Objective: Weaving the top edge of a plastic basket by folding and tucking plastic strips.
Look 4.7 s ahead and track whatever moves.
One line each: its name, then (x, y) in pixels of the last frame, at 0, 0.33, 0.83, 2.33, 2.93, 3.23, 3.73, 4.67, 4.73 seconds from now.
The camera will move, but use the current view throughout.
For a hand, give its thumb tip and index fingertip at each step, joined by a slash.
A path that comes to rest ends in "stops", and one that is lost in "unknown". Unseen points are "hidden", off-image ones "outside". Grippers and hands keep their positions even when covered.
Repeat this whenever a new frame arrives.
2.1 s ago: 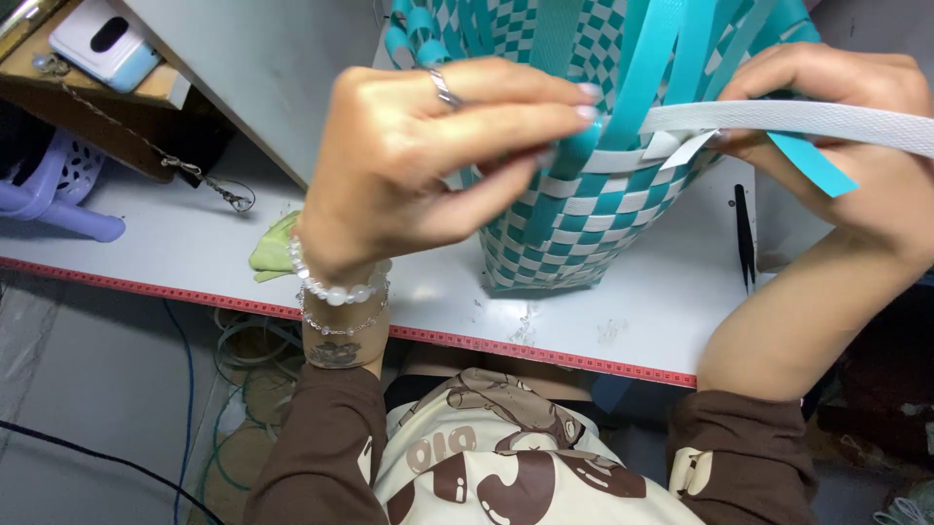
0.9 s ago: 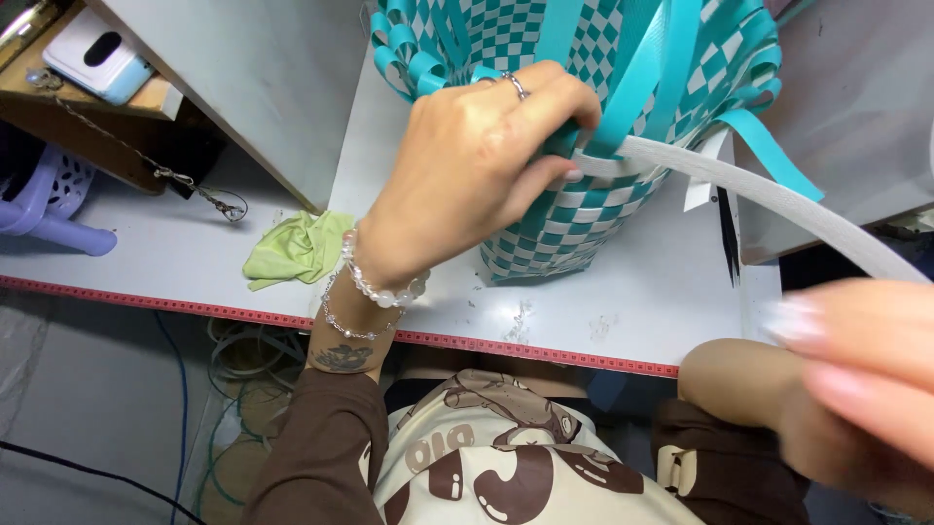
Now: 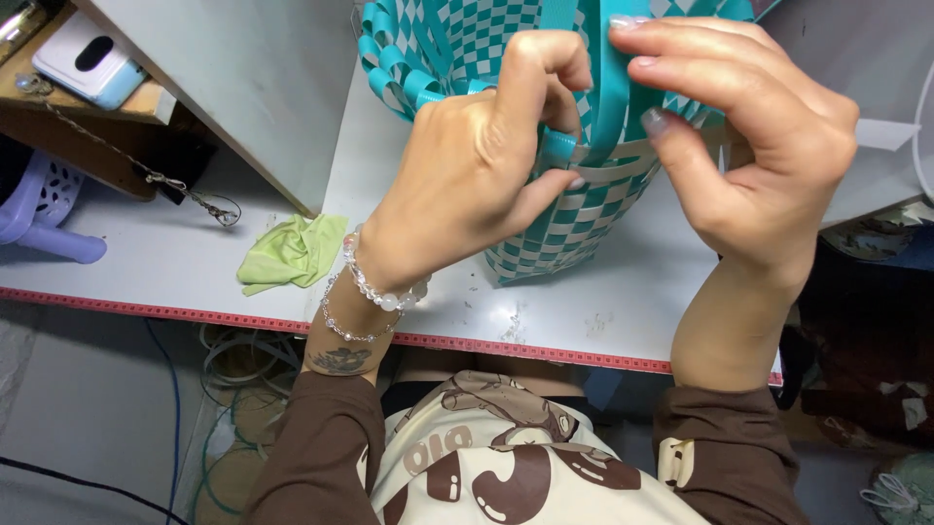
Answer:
teal and white woven basket: (576, 124) (589, 116) (541, 132) (543, 264) (506, 256) (491, 247) (494, 249) (499, 239) (500, 241)
long white plastic strip: (730, 136) (734, 138) (663, 242) hidden hidden hidden hidden hidden hidden
left hand: (563, 174)/(570, 80) (581, 172)/(608, 94) (521, 202)/(550, 115) (351, 323)/(352, 328) (340, 317)/(331, 321) (355, 324)/(358, 332) (364, 318)/(357, 309) (411, 380)/(407, 344) (405, 393)/(410, 351)
right hand: (642, 95)/(634, 69) (632, 150)/(639, 103) (860, 85)/(853, 50) (417, 262)/(449, 292) (394, 289)/(402, 260) (376, 293)/(390, 278) (390, 304)/(395, 296) (382, 312)/(405, 287) (381, 316)/(394, 281)

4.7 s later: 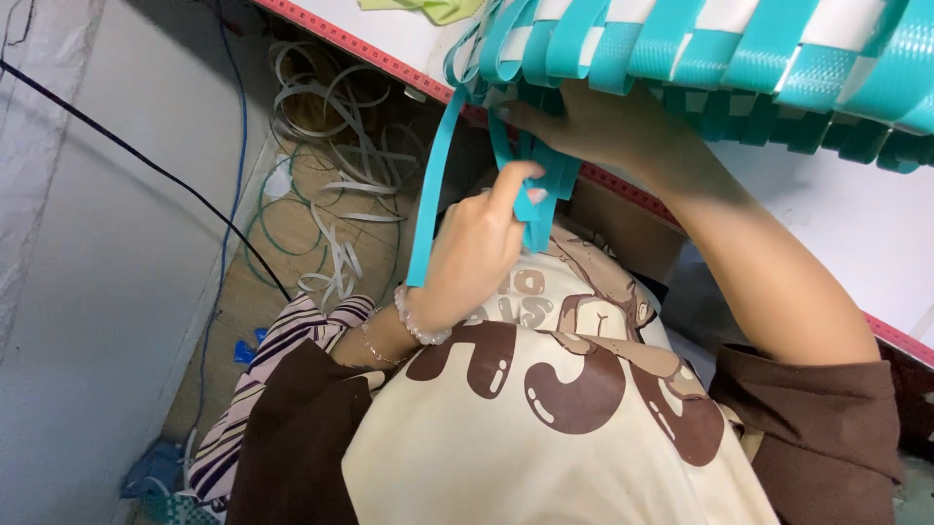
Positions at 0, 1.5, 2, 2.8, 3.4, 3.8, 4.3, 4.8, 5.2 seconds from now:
teal and white woven basket: (715, 66) (692, 81) (685, 81) (679, 86) (679, 86) (666, 92) (667, 93) (653, 95) (650, 93)
left hand: (505, 216)/(530, 171) (456, 96)/(470, 90) (470, 90)/(467, 79) (458, 105)/(464, 91) (440, 93)/(462, 93) (429, 94)/(454, 107) (425, 97)/(439, 120) (414, 118)/(435, 133) (422, 102)/(438, 126)
right hand: (507, 113)/(533, 74) (497, 123)/(512, 55) (501, 124)/(536, 70) (494, 127)/(548, 120) (499, 126)/(521, 64) (510, 117)/(521, 56) (512, 127)/(532, 63) (558, 155)/(574, 124) (532, 114)/(543, 107)

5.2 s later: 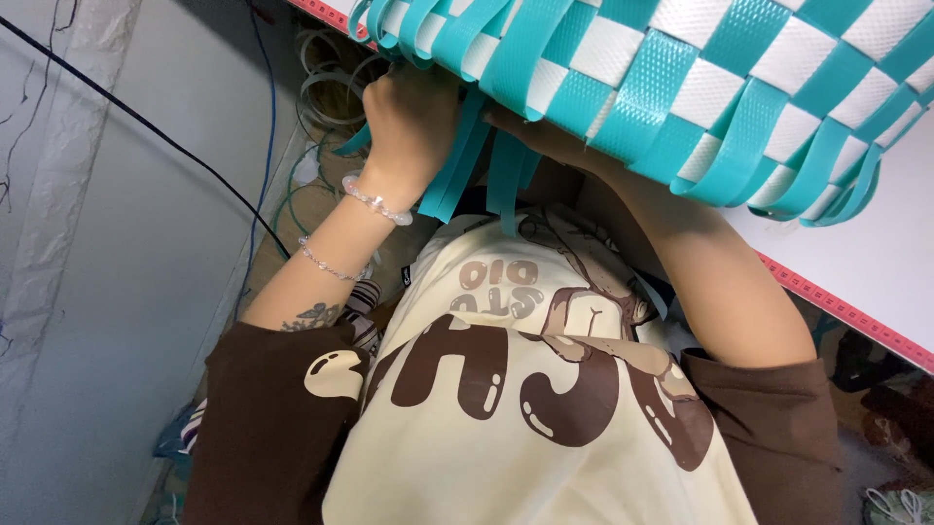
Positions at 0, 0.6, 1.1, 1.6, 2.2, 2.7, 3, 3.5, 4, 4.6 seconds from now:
teal and white woven basket: (657, 88) (683, 83) (685, 61) (666, 71) (669, 81) (687, 86) (694, 89) (695, 85) (690, 76) (686, 73)
left hand: (421, 94)/(435, 119) (436, 91)/(443, 76) (441, 95)/(426, 67) (460, 116)/(445, 84) (454, 107)/(458, 80) (450, 114)/(451, 110) (461, 76)/(451, 107) (448, 96)/(462, 98) (451, 96)/(474, 87) (446, 101)/(474, 90)
right hand: (536, 109)/(546, 101) (515, 87)/(530, 98) (493, 74)/(502, 57) (494, 65)/(513, 1) (488, 54)/(505, 35) (504, 56)/(519, 25) (518, 64)/(534, 20) (517, 60)/(534, 43) (521, 52)/(537, 62) (506, 52)/(523, 20)

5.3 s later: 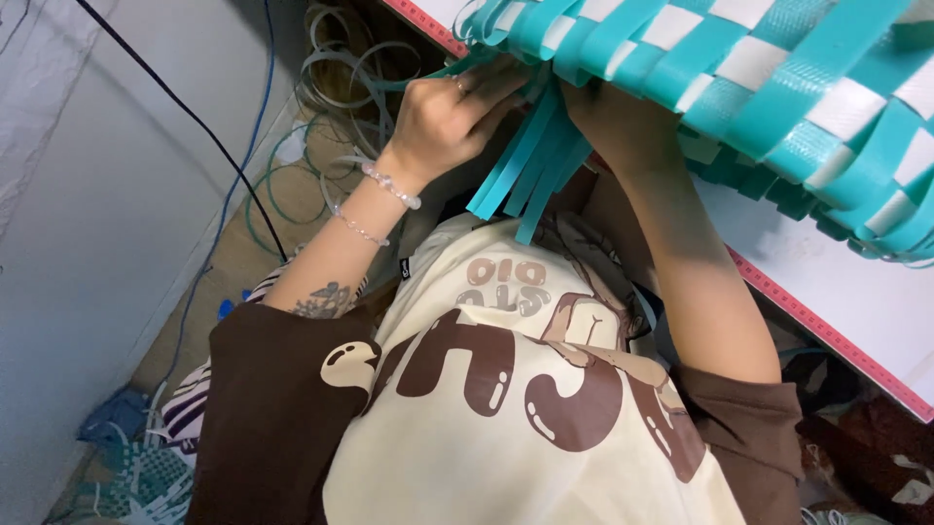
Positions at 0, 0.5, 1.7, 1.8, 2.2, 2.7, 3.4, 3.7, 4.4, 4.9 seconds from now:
teal and white woven basket: (744, 102) (741, 107) (825, 84) (884, 92) outside outside outside outside outside outside
left hand: (511, 96)/(520, 78) (520, 88)/(529, 72) (521, 45)/(531, 77) (615, 10)/(613, 22) outside outside outside outside outside outside
right hand: (559, 54)/(581, 24) (579, 56)/(593, 82) (710, 205)/(755, 147) (722, 200)/(791, 141) (876, 221)/(893, 203) outside outside outside outside outside

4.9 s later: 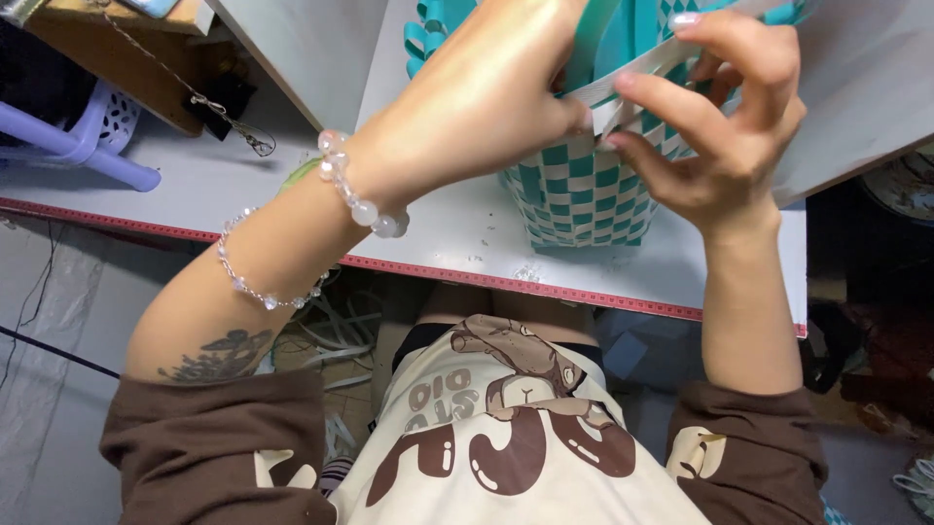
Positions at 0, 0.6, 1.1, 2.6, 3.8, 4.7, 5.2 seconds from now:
teal and white woven basket: (591, 124) (617, 118) (655, 114) (652, 117) (668, 113) (660, 112) (651, 107)
long white plastic strip: (664, 58) (699, 108) (799, 80) (738, 127) (805, 137) (783, 122) (779, 117)
left hand: (580, 120)/(569, 61) (623, 136)/(609, 79) (688, 134)/(605, 105) (668, 194)/(564, 217) (674, 196)/(664, 183) (679, 181)/(662, 177) (699, 169)/(674, 180)
right hand: (609, 120)/(624, 79) (647, 138)/(694, 83) (713, 227)/(753, 241) (724, 308)/(778, 277) (677, 298)/(669, 287) (689, 285)/(670, 253) (674, 257)/(670, 237)

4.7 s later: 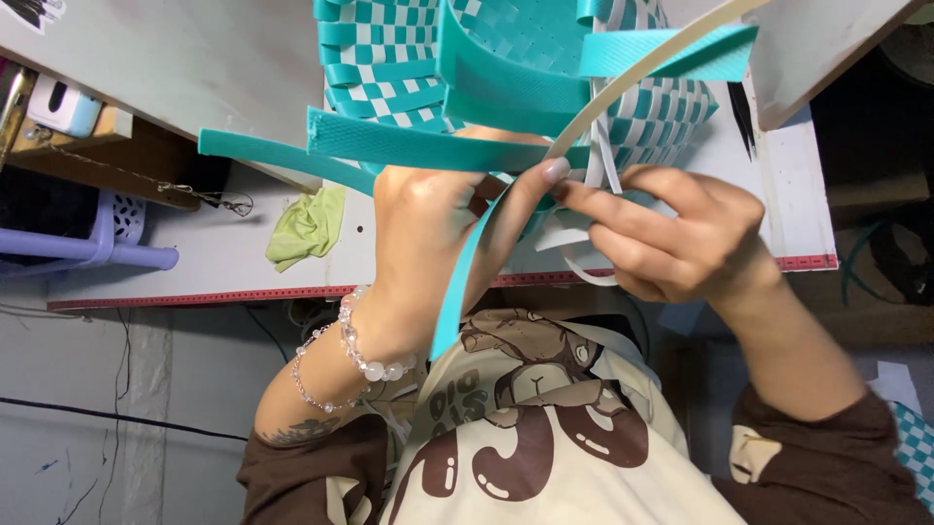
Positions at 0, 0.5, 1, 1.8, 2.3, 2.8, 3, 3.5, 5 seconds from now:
teal and white woven basket: (511, 95) (515, 87) (520, 83) (508, 74) (500, 63) (506, 59) (497, 51) (502, 54) (475, 88)
long white plastic strip: (642, 67) (632, 64) (627, 64) (652, 51) (657, 55) (617, 43) (558, 72) (621, 118) (623, 71)
left hand: (554, 160)/(539, 159) (561, 146)/(551, 159) (556, 162)/(555, 159) (519, 157)/(528, 149) (524, 140)/(516, 147) (530, 139)/(507, 131) (526, 144)/(513, 102) (491, 111)/(499, 86) (469, 135)/(463, 120)
right hand: (614, 259)/(600, 225) (601, 231)/(598, 209) (637, 252)/(623, 234) (583, 221)/(557, 198) (631, 140)/(630, 128) (554, 189)/(563, 162) (540, 169)/(543, 148) (507, 133)/(514, 124) (580, 111)/outside

